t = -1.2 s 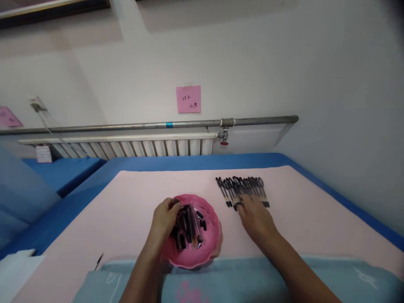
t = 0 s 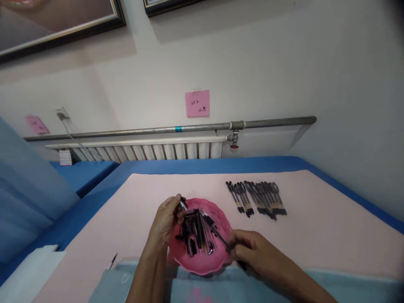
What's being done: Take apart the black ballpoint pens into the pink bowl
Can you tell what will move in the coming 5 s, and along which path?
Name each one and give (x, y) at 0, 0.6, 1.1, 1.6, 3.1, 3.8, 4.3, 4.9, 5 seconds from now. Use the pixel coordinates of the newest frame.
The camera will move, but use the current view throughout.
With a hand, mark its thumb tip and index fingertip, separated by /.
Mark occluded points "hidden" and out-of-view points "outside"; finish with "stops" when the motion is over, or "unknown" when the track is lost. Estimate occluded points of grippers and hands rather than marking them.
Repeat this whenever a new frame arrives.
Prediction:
black ballpoint pen: (225, 243) (225, 236) (221, 237) (221, 233) (230, 238) (223, 243) (222, 245) (232, 227) (235, 223)
left hand: (184, 194)/(183, 203) (204, 206)/(203, 218) (204, 204)/(205, 207) (204, 204)/(206, 204) (195, 201)/(187, 212) (215, 211)/(211, 219) (189, 196)/(185, 204) (202, 209)/(198, 222) (213, 220)/(207, 229)
right hand: (235, 254)/(231, 254) (232, 244)/(230, 246) (227, 249)/(227, 248) (222, 237)/(223, 236) (229, 241)/(232, 241) (220, 241)/(222, 246) (225, 252)/(224, 254) (230, 228)/(233, 234) (232, 225)/(237, 230)

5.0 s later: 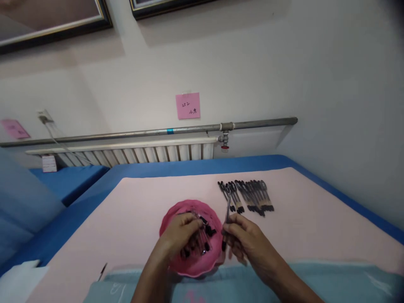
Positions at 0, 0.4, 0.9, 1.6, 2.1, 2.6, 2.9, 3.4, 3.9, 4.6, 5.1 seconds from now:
black ballpoint pen: (226, 222) (228, 219) (229, 217) (226, 218) (213, 241) (212, 244) (217, 251) (209, 231) hidden hidden hidden
black ballpoint pen: hidden hidden hidden hidden hidden hidden hidden hidden (251, 197) (225, 204) (204, 236)
black pen cap: hidden hidden hidden hidden hidden hidden hidden hidden hidden (212, 186) (186, 206)
left hand: (205, 220)/(199, 230) (221, 240)/(216, 245) (221, 234)/(216, 243) (203, 225)/(197, 235) (202, 210)/(200, 216) (203, 211)/(200, 214) (169, 197)/(166, 201) (193, 209)/(194, 213) (192, 210)/(193, 213) (195, 206)/(195, 211) (187, 200)/(186, 210)
right hand: (223, 224)/(228, 229) (222, 221)/(227, 227) (224, 220)/(226, 224) (224, 221)/(227, 226) (213, 247)/(214, 246) (213, 252)/(213, 252) (218, 259)/(214, 261) (215, 227)/(215, 231) (253, 203)/(250, 204) (234, 212)/(233, 212) (215, 254)/(212, 254)

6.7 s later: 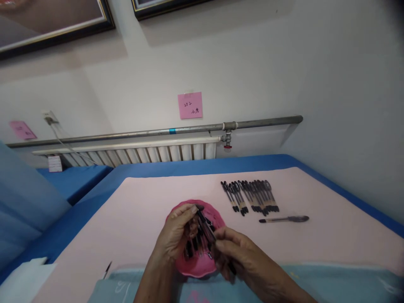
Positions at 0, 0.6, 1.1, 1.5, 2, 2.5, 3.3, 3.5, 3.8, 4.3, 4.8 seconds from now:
black ballpoint pen: (215, 239) (216, 240) (217, 242) (224, 239) (219, 239) (215, 244) (234, 215) stops
left hand: (198, 207)/(200, 208) (199, 207)/(201, 207) (201, 207)/(200, 213) (183, 202)/(176, 214) (202, 212)/(200, 218) (193, 202)/(189, 211) (225, 237)/(217, 240) (223, 234)/(218, 240) (224, 234)/(220, 245) (225, 231)/(221, 246) (227, 236)/(223, 245)
right hand: (214, 240)/(216, 246) (216, 240)/(217, 241) (214, 243)/(216, 243) (218, 239)/(222, 243) (214, 236)/(216, 242) (210, 244)/(212, 250) (227, 219)/(230, 226) (227, 220)/(231, 228) (228, 219)/(232, 227) (230, 218)/(230, 222) (230, 220)/(230, 222)

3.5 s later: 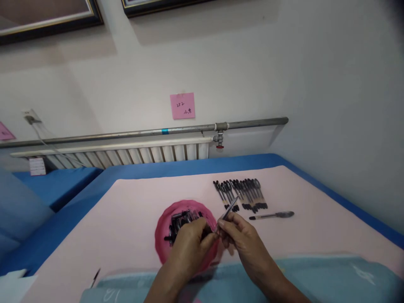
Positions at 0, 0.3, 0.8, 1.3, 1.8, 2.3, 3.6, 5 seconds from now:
black ballpoint pen: (226, 215) (225, 215) (227, 214) (226, 215) (230, 212) (226, 214) (206, 247) (205, 232)
left hand: (214, 232)/(209, 239) (215, 233)/(212, 244) (216, 230)/(213, 245) (218, 234)/(214, 243) (213, 228)/(213, 248) (183, 230)/(187, 233) (197, 212)/(193, 214) (182, 205)/(178, 214)
right hand: (218, 218)/(222, 226) (219, 217)/(223, 226) (221, 216)/(221, 220) (221, 218)/(221, 221) (226, 214)/(225, 213) (221, 217)/(224, 223) (204, 252)/(206, 254) (210, 237)/(205, 232)

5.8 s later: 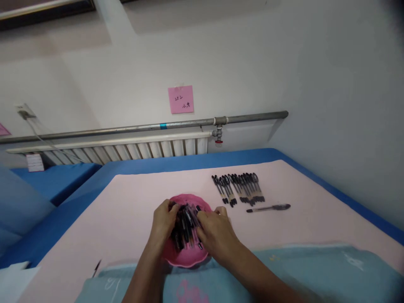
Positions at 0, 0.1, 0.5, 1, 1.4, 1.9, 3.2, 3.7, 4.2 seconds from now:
black ballpoint pen: (268, 208) (268, 208) (268, 208) (269, 206) (232, 189) (193, 227) (205, 231) (200, 233) (197, 233)
left hand: (179, 204)/(179, 208) (179, 204)/(178, 208) (177, 204)/(177, 206) (178, 205)/(177, 208) (182, 200)/(181, 206) (187, 197)/(187, 205) (183, 203)/(183, 209) (190, 202)/(192, 204) (186, 200)/(188, 202)
right hand: (201, 224)/(199, 227) (202, 220)/(201, 224) (250, 207)/(248, 208) (260, 212)/(257, 216) (239, 204)/(238, 203) (207, 240)/(205, 232) (216, 243)/(212, 240) (208, 248)/(208, 246) (205, 240)/(202, 247)

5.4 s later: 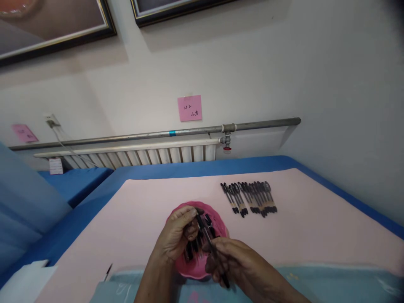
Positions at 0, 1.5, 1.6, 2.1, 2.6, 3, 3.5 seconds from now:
black ballpoint pen: (212, 247) (221, 247) (220, 248) (217, 248) (219, 250) stops
left hand: (198, 210)/(198, 216) (182, 221)/(185, 226) (182, 223)/(185, 228) (196, 217)/(197, 224) (207, 217)/(203, 223) (208, 214)/(202, 222) (189, 217)/(182, 225)
right hand: (213, 244)/(209, 253) (218, 246)/(223, 248) (217, 247)/(222, 249) (216, 247)/(221, 251) (215, 247)/(218, 251) (213, 251)/(218, 254) (217, 250)/(221, 251)

